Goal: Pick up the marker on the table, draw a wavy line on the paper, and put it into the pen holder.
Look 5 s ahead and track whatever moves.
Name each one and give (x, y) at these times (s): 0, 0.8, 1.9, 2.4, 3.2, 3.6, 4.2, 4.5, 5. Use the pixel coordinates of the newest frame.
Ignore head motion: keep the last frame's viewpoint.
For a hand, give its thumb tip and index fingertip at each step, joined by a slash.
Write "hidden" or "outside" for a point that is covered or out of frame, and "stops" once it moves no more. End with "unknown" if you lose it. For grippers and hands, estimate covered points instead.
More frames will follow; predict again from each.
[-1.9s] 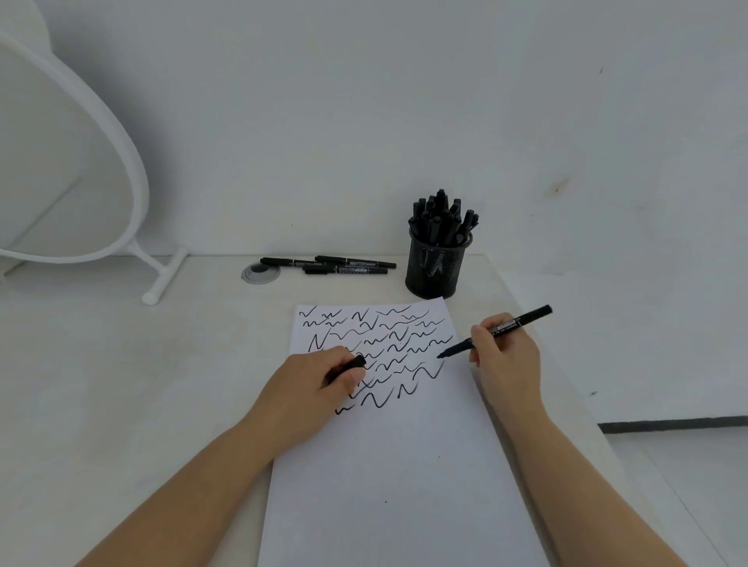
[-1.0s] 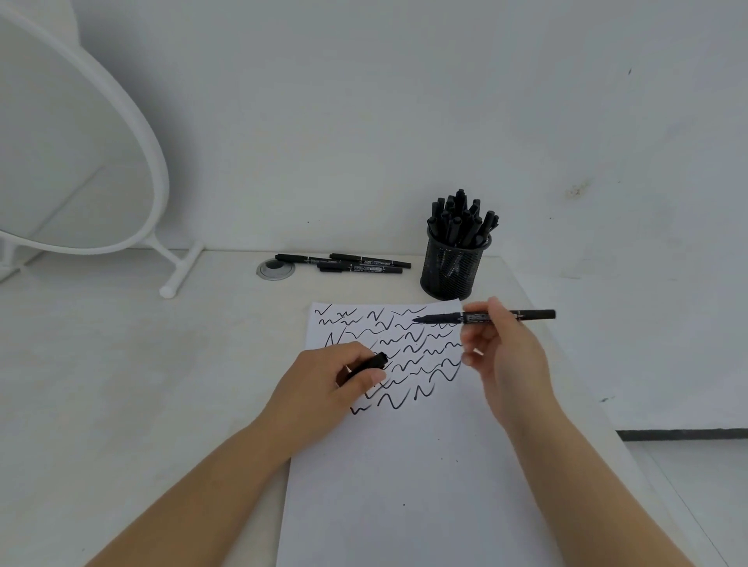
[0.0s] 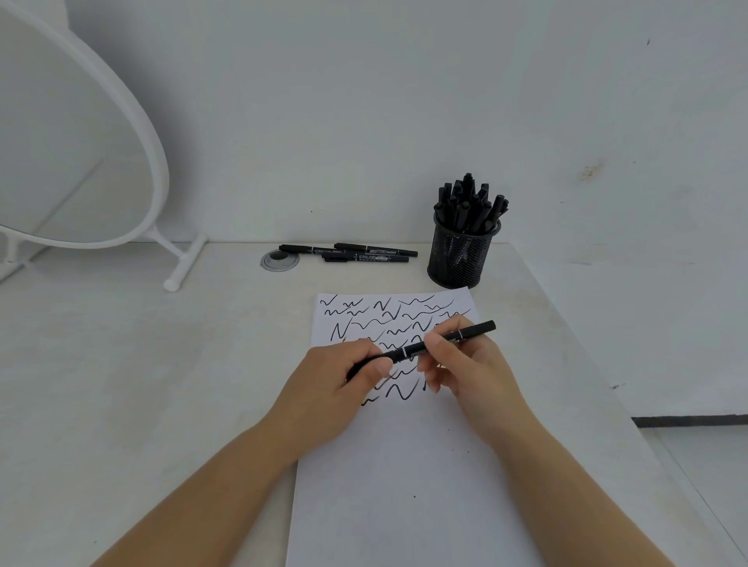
black marker: (423, 347) (430, 349) (401, 312) (545, 168) (482, 210) hidden hidden hidden hidden
black marker: (366, 258) (366, 258) (366, 258) (366, 258) (365, 259) (393, 217) (559, 317) (461, 360) (387, 393)
left hand: (389, 359)/(385, 377) (384, 350)/(383, 392) (400, 307)/(398, 289) (340, 252)/(341, 238) (330, 252)/(329, 249) (360, 247)/(358, 240) (300, 378)/(305, 416) (280, 350)/(295, 370) (303, 376)/(324, 386)
right hand: (422, 335)/(427, 346) (427, 344)/(430, 351) (392, 320)/(391, 311) (544, 168)/(581, 108) (489, 207)/(478, 197) (449, 228)/(437, 231) (523, 303)/(512, 323) (418, 356)/(414, 373) (355, 398)/(353, 396)

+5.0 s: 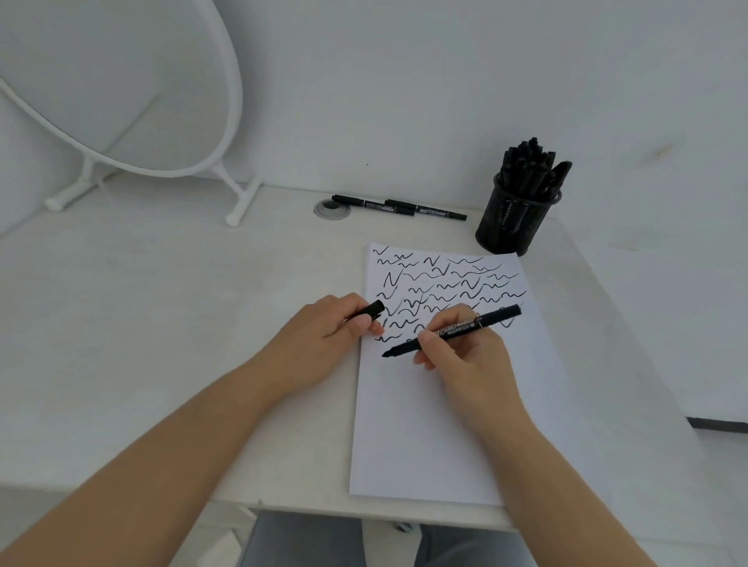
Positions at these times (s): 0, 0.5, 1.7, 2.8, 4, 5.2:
black marker: (452, 331) (462, 334) (437, 326) (429, 319) (597, 147) (567, 168)
black marker: (373, 205) (373, 205) (373, 205) (373, 205) (377, 206) (423, 163)
left hand: (365, 312)/(382, 324) (364, 314)/(383, 322) (385, 331)/(398, 337) (380, 317)/(387, 338) (353, 201)/(355, 194) (394, 166)/(392, 176)
right hand: (419, 334)/(419, 331) (431, 334)/(435, 341) (438, 325)/(436, 327) (428, 310)/(428, 322) (589, 147)/(650, 77) (559, 191)/(554, 176)

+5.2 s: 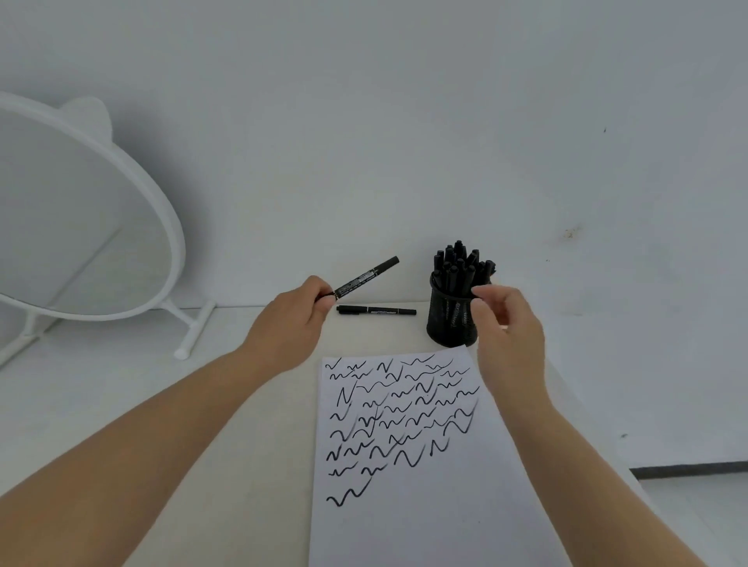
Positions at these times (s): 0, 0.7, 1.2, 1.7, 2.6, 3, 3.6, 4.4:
black marker: (356, 282) (427, 448) (527, 435) (429, 484) (442, 466) (428, 481) (391, 494) (388, 503)
left hand: (328, 292)/(328, 299) (390, 464)/(393, 500) (301, 478)/(289, 500) (327, 454)/(331, 472) (346, 483)/(349, 491) (352, 492)/(354, 495) (354, 496)/(346, 518) (352, 507)/(346, 530)
right hand: (477, 300)/(469, 289) (419, 417)/(396, 449) (503, 402)/(495, 431) (401, 475)/(402, 484) (432, 439)/(421, 452) (428, 457)/(409, 471) (393, 486)/(392, 484) (389, 492)/(389, 490)

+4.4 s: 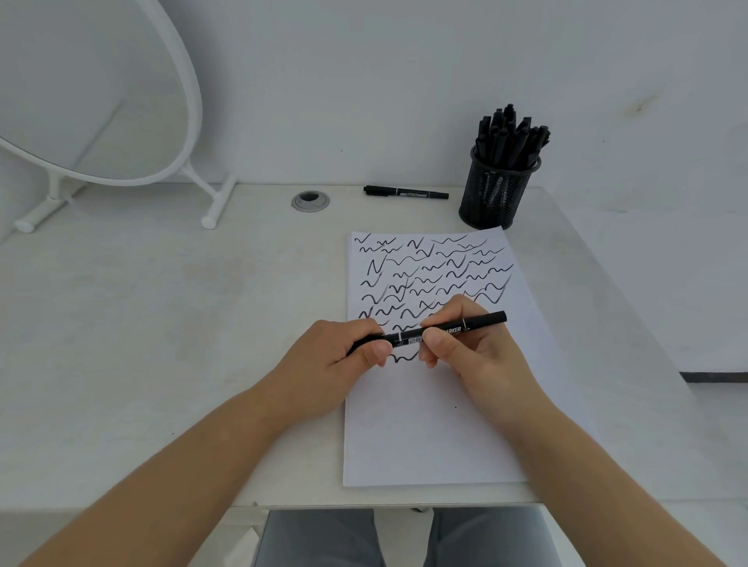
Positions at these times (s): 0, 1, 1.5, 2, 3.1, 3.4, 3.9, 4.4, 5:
black marker: (429, 333) (527, 210) (599, 103) (542, 135) hidden hidden hidden hidden hidden
black marker: (406, 193) (406, 193) (406, 196) (404, 197) (574, 254) (540, 273) (485, 318) (536, 303) (502, 310)
left hand: (392, 341)/(383, 363) (449, 180)/(442, 184) (378, 189)/(382, 178) (381, 188)/(375, 185) (422, 328)/(411, 366) (361, 293)/(361, 316) (375, 304)/(374, 316) (380, 307)/(379, 318) (406, 329)/(410, 328)
right hand: (426, 332)/(426, 331) (505, 188)/(508, 181) (606, 90)/(646, 33) (549, 126)/(544, 114) (546, 249)/(531, 269) (506, 268)/(499, 287) (457, 321)/(454, 321) (497, 299)/(501, 300) (502, 305)/(486, 307)

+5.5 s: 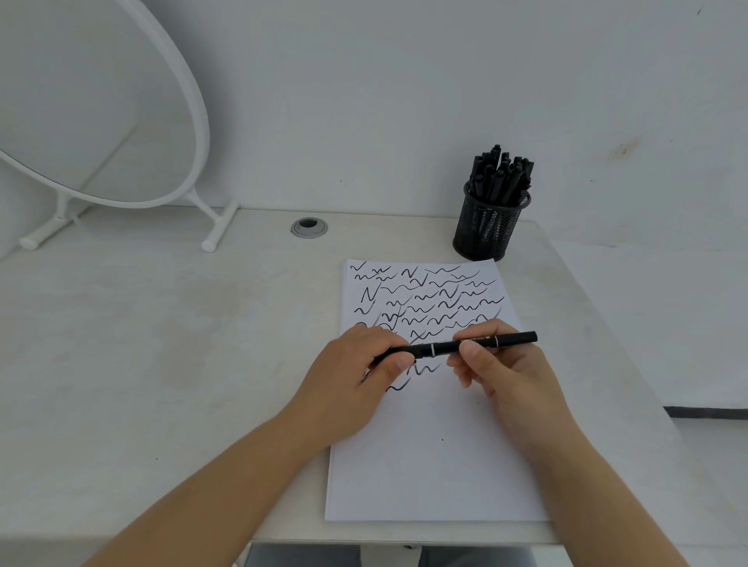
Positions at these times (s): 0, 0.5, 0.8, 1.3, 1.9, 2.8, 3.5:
black marker: (456, 346) (456, 356) (446, 350) (474, 291) (620, 152) (537, 177) (524, 183)
left hand: (410, 347)/(412, 360) (405, 354)/(411, 379) (401, 346)/(403, 356) (474, 282)/(474, 272) (498, 228)/(454, 185) (510, 230)/(470, 181) (501, 234)/(461, 184)
right hand: (459, 346)/(452, 342) (455, 357)/(453, 353) (462, 347)/(453, 345) (471, 299)/(458, 293) (619, 146)/(656, 104) (549, 164)/(541, 154) (542, 169)/(530, 153)

